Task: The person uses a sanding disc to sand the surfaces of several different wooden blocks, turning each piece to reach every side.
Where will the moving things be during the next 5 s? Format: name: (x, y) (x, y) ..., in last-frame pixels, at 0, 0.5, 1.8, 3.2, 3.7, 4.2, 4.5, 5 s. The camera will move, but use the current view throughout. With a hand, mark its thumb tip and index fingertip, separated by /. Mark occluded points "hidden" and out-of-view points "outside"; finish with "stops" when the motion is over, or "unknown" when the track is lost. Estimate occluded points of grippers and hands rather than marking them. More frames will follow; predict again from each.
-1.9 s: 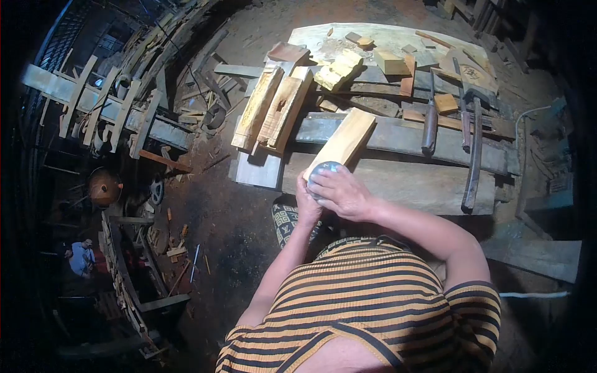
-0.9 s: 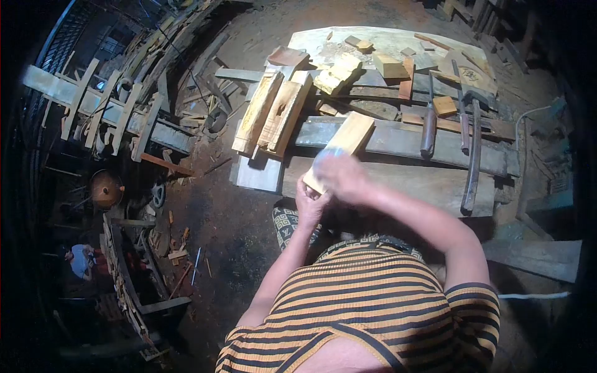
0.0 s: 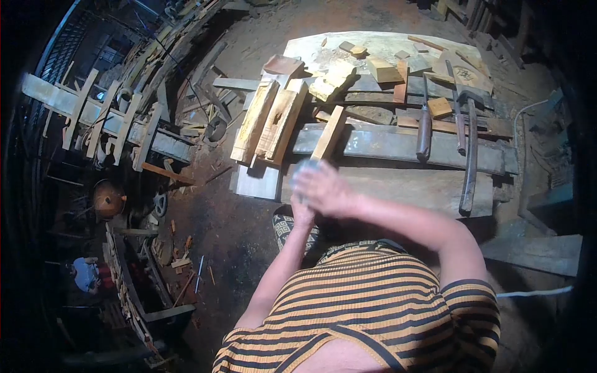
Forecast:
round blue-grey sanding disc: (308, 175) (323, 139) (314, 152) (314, 145) (310, 176) (338, 134) (309, 176) (306, 193)
long pale yellow wooden block: (324, 147) (316, 150) (315, 155) (319, 155) (324, 152) (317, 168) (316, 154) (317, 153)
left hand: (315, 190)/(312, 180) (316, 184)/(314, 180) (309, 191)/(311, 184) (312, 191)/(306, 180) (315, 196)/(311, 185) (293, 192)/(299, 189) (290, 192)/(297, 190) (293, 187)/(302, 185)
right hand: (309, 199)/(299, 188) (317, 161)/(310, 150) (308, 168)/(304, 160) (316, 162)/(306, 154) (311, 197)/(304, 192) (333, 147)/(324, 135) (319, 194)/(299, 186) (309, 214)/(292, 201)

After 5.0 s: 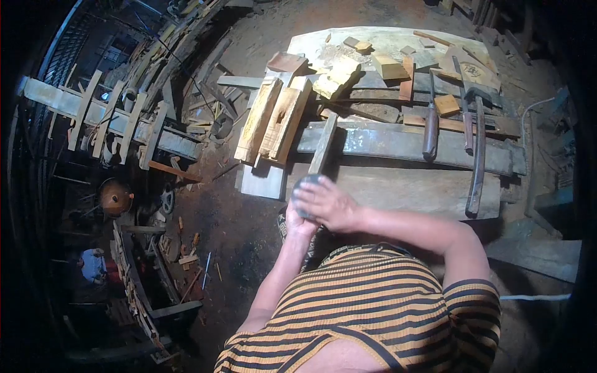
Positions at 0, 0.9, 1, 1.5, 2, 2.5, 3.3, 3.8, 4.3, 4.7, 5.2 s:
round blue-grey sanding disc: (310, 194) (346, 128) (326, 149) (361, 128) (371, 139) (363, 151) (338, 195) (386, 172) stops
long pale yellow wooden block: (321, 153) (327, 170) (328, 169) (329, 168) (336, 176) (337, 183) (344, 175) (370, 136) (450, 113) (455, 131) (454, 134)
left hand: (297, 187)/(306, 186) (316, 204)/(302, 185) (315, 202)/(302, 182) (313, 203)/(308, 184) (314, 209)/(315, 190) (335, 215)/(299, 179) (333, 211)/(308, 188) (358, 165)/(327, 136) (461, 143)/(429, 116) (441, 170)/(433, 141) (344, 106)/(325, 81)
right hand: (313, 215)/(295, 202) (332, 141)/(328, 133) (319, 165)/(314, 158) (353, 137)/(350, 122) (359, 144)/(356, 137) (356, 162)/(353, 152) (339, 218)/(327, 204) (381, 192)/(376, 180) (380, 194)/(374, 173) (381, 191)/(376, 170) (378, 194)/(372, 174)

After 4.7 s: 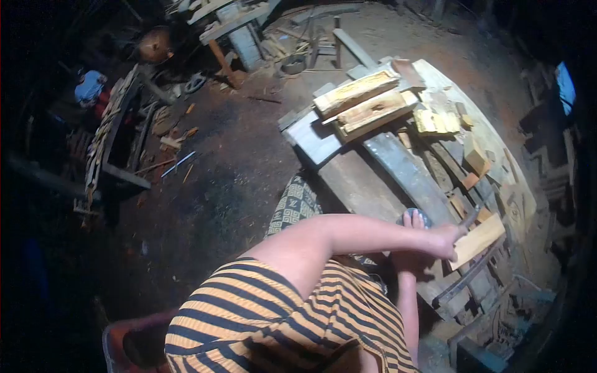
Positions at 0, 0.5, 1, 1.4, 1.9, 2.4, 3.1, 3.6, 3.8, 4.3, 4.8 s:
round blue-grey sanding disc: (413, 222) (412, 224) (413, 223) (414, 222) (412, 225) (414, 223) (404, 195) (391, 187) (356, 193) (362, 186) (371, 202)
short reddish-brown curved wooden block: (408, 75) (408, 75) (408, 75) (404, 69) (401, 70) (425, 54) (366, 186) (366, 183) (373, 184) stops
left hand: (453, 257)/(464, 234) (431, 150)/(436, 121) (427, 142)/(431, 114) (428, 96)/(425, 79) (419, 89)/(417, 76) (434, 45)/(428, 37) (344, 160)/(362, 167) (354, 168)/(374, 168) (347, 172)/(367, 172) (338, 170)/(356, 169) (349, 175)/(367, 181)

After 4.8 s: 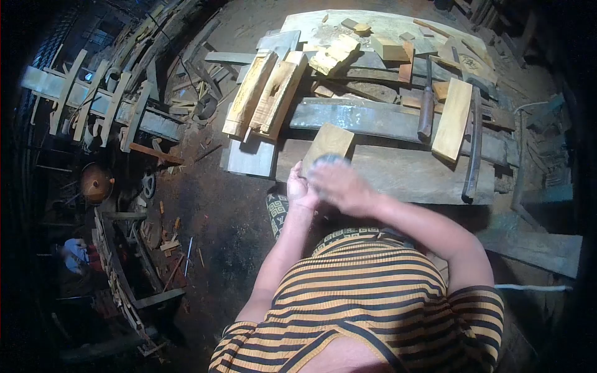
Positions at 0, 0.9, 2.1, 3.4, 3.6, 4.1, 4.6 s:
round blue-grey sanding disc: (327, 171) (313, 179) (353, 133) (337, 132) (322, 164) (325, 176) (309, 185)
short reddish-brown curved wooden block: (327, 151) (327, 152) (328, 155) (322, 162) (332, 145) (317, 151) (311, 149)
left hand: (298, 163)/(316, 154) (293, 169)/(304, 156) (305, 161)/(324, 150) (330, 177)/(322, 153) (331, 180)/(328, 164) (296, 165)/(309, 159) (291, 175)/(301, 167)
right hand: (324, 193)/(313, 177) (309, 201)/(297, 186) (340, 148)/(337, 133) (329, 152)/(323, 134) (322, 187)/(311, 170) (322, 200)/(311, 184) (311, 207)/(297, 191)

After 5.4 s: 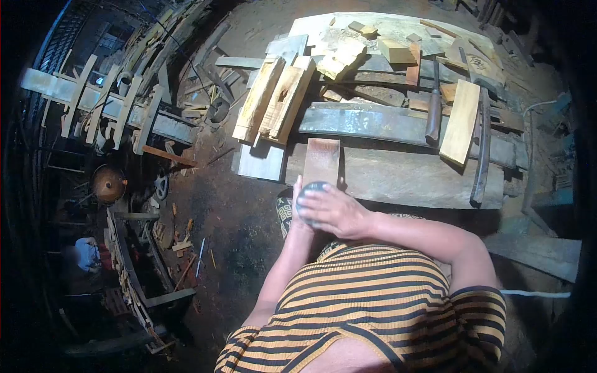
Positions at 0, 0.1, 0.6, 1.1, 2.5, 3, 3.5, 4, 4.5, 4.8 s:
round blue-grey sanding disc: (316, 201) (317, 197) (319, 196) (319, 194) (329, 146) (320, 134) (341, 148) (327, 141) (328, 139) (332, 133)
left hand: (297, 178)/(320, 175) (300, 178)/(325, 175) (301, 180)/(323, 174) (301, 181)/(322, 174) (296, 177)/(312, 174) (295, 176)/(310, 175) (306, 176)/(326, 171) (306, 179)/(325, 170) (294, 177)/(321, 168) (320, 177)/(311, 166)
right hand: (315, 223)/(303, 210) (317, 220)/(304, 209) (318, 219)/(305, 207) (321, 217)/(307, 203) (325, 159)/(318, 143) (313, 150)/(306, 133) (331, 166)/(325, 152) (314, 161)/(310, 147) (317, 146)/(314, 138) (321, 139)/(317, 127)

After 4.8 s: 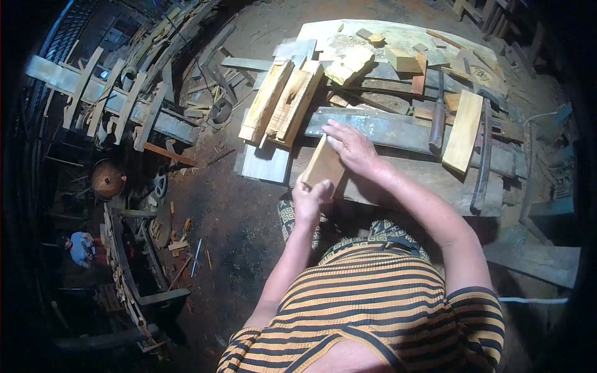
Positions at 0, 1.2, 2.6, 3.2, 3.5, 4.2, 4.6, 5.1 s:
round blue-grey sanding disc: (340, 137) (353, 148) (354, 143) (332, 194) (329, 155) (343, 185) (329, 184) (319, 177)
short reddish-brown curved wooden block: (324, 166) (328, 173) (321, 168) (297, 168) (298, 168) (328, 179) (329, 185) (328, 186)
left hand: (326, 180)/(317, 169) (328, 195)/(316, 180) (325, 180)/(314, 164) (277, 171)/(292, 156) (276, 171)/(290, 155) (309, 175)/(333, 170) (309, 182)/(330, 177) (307, 184)/(325, 177)
right hand: (329, 142)/(324, 131) (345, 149)/(337, 146) (345, 147)/(339, 135) (330, 213)/(320, 196) (328, 180)/(320, 156) (340, 206)/(330, 191) (326, 206)/(314, 192) (317, 199)/(306, 186)

